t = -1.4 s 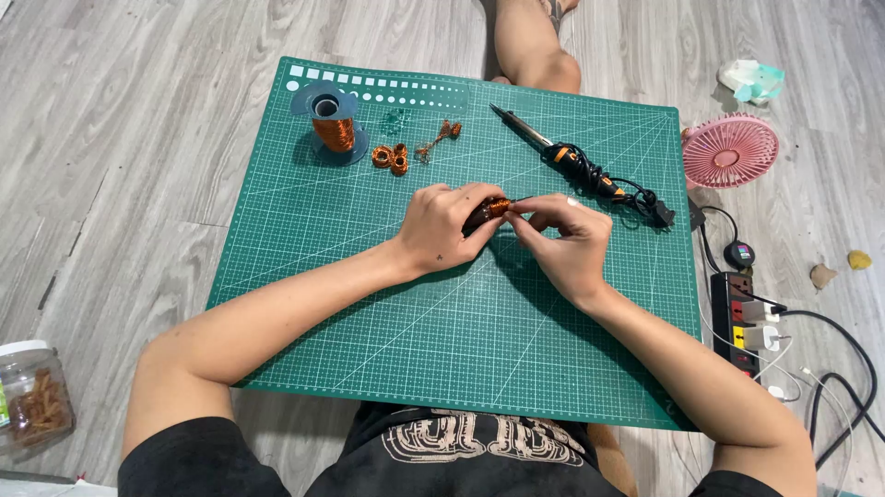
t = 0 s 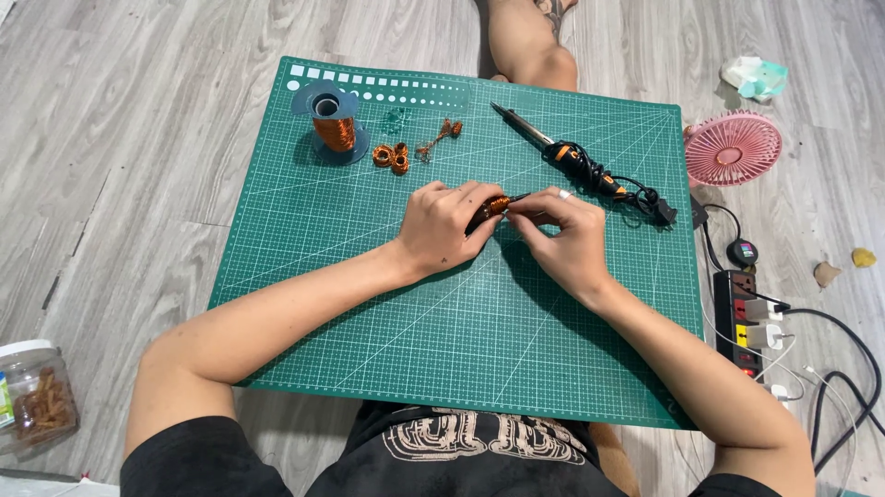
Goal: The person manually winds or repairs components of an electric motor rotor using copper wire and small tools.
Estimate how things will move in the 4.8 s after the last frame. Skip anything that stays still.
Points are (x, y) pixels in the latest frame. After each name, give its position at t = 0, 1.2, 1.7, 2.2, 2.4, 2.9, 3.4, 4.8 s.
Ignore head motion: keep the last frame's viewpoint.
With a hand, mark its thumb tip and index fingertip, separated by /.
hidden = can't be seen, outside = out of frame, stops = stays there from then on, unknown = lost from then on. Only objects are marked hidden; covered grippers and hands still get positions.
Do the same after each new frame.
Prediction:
motor rotor with dark core and copper windings: (477, 215) (480, 220) (482, 229) (485, 232) (485, 231) (480, 227) (475, 217) (471, 209)
left hand: (498, 219)/(498, 195) (495, 226)/(498, 197) (496, 238)/(503, 212) (502, 238)/(505, 218) (501, 235)/(506, 214) (499, 235)/(503, 211) (497, 223)/(499, 196) (499, 220)/(503, 200)
right hand: (512, 213)/(510, 203) (513, 216)/(510, 197) (530, 238)/(506, 219) (529, 246)/(513, 227) (529, 245)/(515, 227) (522, 234)/(514, 213) (508, 225)/(508, 204) (511, 224)/(508, 208)

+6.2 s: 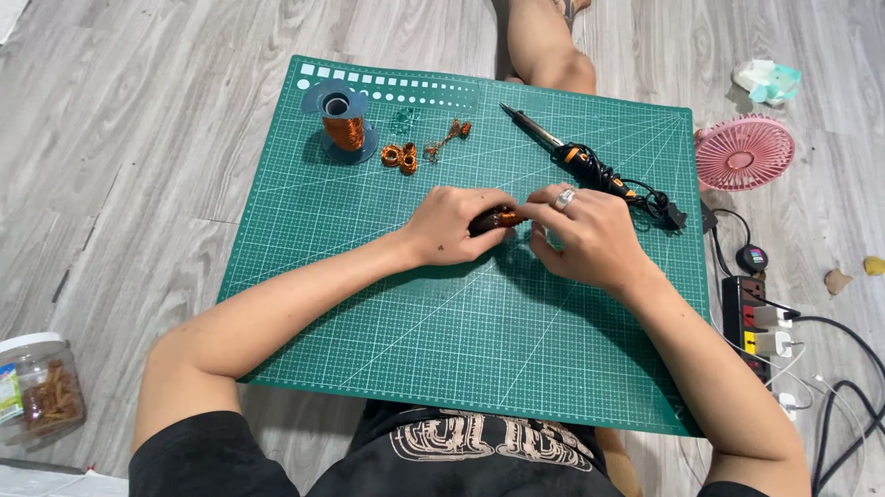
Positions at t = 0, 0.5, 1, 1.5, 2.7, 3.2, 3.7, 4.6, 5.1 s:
motor rotor with dark core and copper windings: (484, 221) (479, 211) (476, 209) (479, 215) (483, 220) (484, 224) (474, 213) (489, 227) (484, 243)
left hand: (510, 233)/(516, 207) (512, 227)/(515, 205) (507, 224)/(513, 206) (511, 227)/(514, 207) (514, 230)/(516, 207) (513, 232)/(516, 210) (507, 233)/(516, 216) (515, 240)/(515, 219) (511, 266)/(519, 247)
right hand: (535, 231)/(524, 212) (522, 226)/(527, 218) (521, 222)/(529, 215) (524, 213)/(535, 212) (529, 222)/(534, 209) (542, 217)/(549, 211) (547, 212)/(551, 216) (546, 220)/(547, 222) (581, 169)/(584, 175)

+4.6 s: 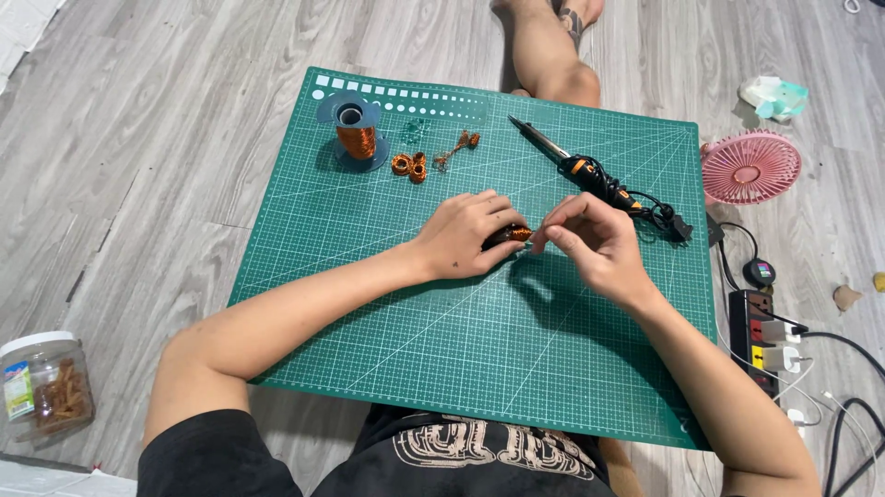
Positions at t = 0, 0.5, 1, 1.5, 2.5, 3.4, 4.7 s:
motor rotor with dark core and copper windings: (495, 236) (490, 251) (497, 268) (500, 254) (510, 250) (509, 252) (498, 242)
left hand: (521, 249)/(521, 229) (516, 274)/(525, 256) (514, 294)/(527, 269) (499, 274)/(527, 271) (500, 263)/(541, 238) (525, 277)/(543, 264) (522, 271)/(540, 250)
right hand: (552, 229)/(553, 231) (587, 181)/(590, 186) (597, 184)/(600, 187) (624, 186)/(627, 191) (652, 184)/(658, 194) (640, 191)/(649, 193) (592, 190)/(598, 183)

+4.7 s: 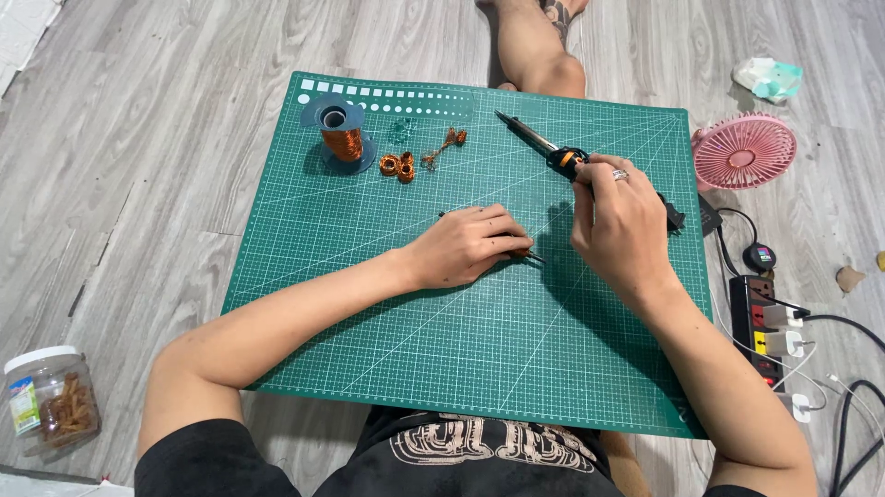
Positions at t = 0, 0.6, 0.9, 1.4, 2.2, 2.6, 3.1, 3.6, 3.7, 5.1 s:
motor rotor with dark core and copper windings: (488, 239) (474, 208) (486, 232) (479, 240) (484, 231) (478, 208) (448, 174) (475, 204) (472, 206) (469, 209)
left hand: (514, 267)/(530, 245) (496, 219)/(498, 171) (512, 256)/(529, 230) (506, 258)/(525, 233) (491, 250)/(498, 212) (481, 227)/(486, 173) (463, 188)/(450, 148) (482, 220)/(503, 172) (490, 220)/(503, 171) (492, 206)/(496, 184)
right hand: (579, 183)/(584, 175) (616, 180)/(623, 187) (637, 169)/(643, 184) (637, 175)/(644, 184) (620, 170)/(627, 183) (608, 174)/(614, 184) (606, 184)/(611, 197) (545, 202)/(535, 193) (538, 208)/(532, 192) (526, 222)/(519, 228)

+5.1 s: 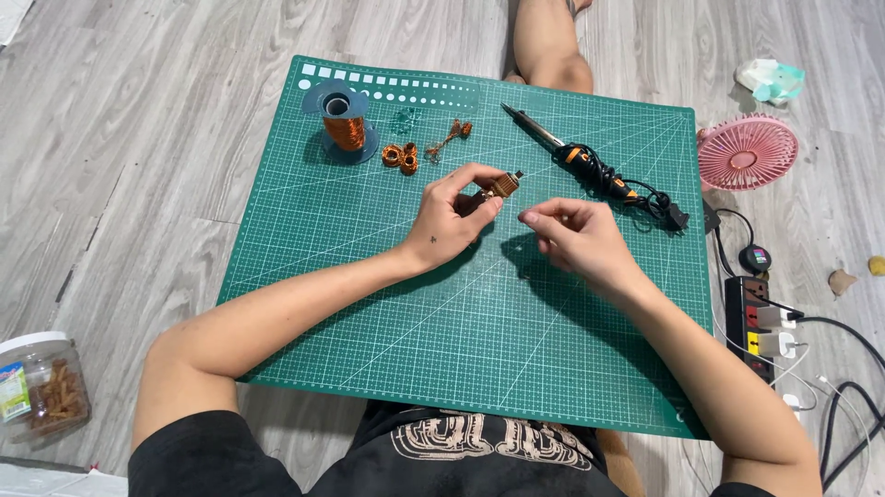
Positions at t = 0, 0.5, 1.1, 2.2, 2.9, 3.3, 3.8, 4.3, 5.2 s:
motor rotor with dark core and copper windings: (476, 203) (468, 196) (494, 246) (491, 243) (483, 226) (490, 240) (491, 258) (475, 224) (480, 180)
left hand: (499, 200)/(504, 178) (493, 194)/(497, 171) (511, 266)/(532, 201) (515, 261)/(509, 219) (507, 232)/(498, 209) (517, 250)/(511, 219) (511, 271)/(511, 241) (504, 228)/(503, 203) (483, 173)/(490, 182)
right hand: (531, 218)/(524, 224) (529, 234)/(529, 233) (532, 239)/(519, 227) (524, 241)/(533, 228) (523, 243)/(514, 234) (525, 236)/(524, 223) (527, 252)/(523, 248) (521, 223)/(512, 215) (517, 235)/(499, 231)

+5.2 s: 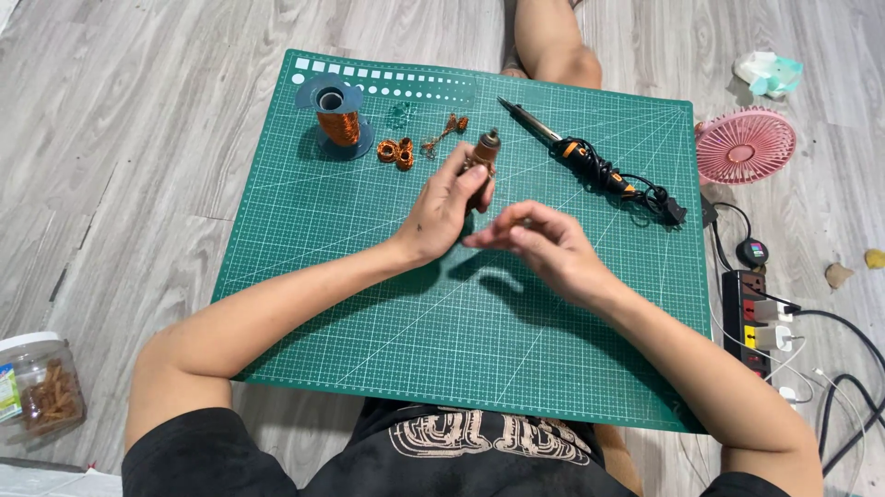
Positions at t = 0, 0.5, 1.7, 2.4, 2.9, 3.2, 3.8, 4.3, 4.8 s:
motor rotor with dark core and copper windings: (476, 175) (447, 162) (454, 166) (468, 193) (472, 212) (481, 220) (490, 236) (489, 233) (484, 213)
left hand: (479, 168)/(486, 178) (430, 134)/(456, 144) (454, 143)/(465, 153) (491, 195)/(488, 188) (498, 222)/(495, 200) (506, 228)/(498, 208) (511, 252)/(509, 225) (509, 238)/(510, 218) (508, 225)/(507, 197)
right hand: (513, 231)/(495, 227) (489, 257)/(482, 237) (570, 205)/(582, 233) (535, 222)/(530, 188) (520, 222)/(514, 221) (528, 237)/(514, 226) (533, 208)/(529, 200) (526, 232)/(528, 234) (524, 229)/(529, 218)

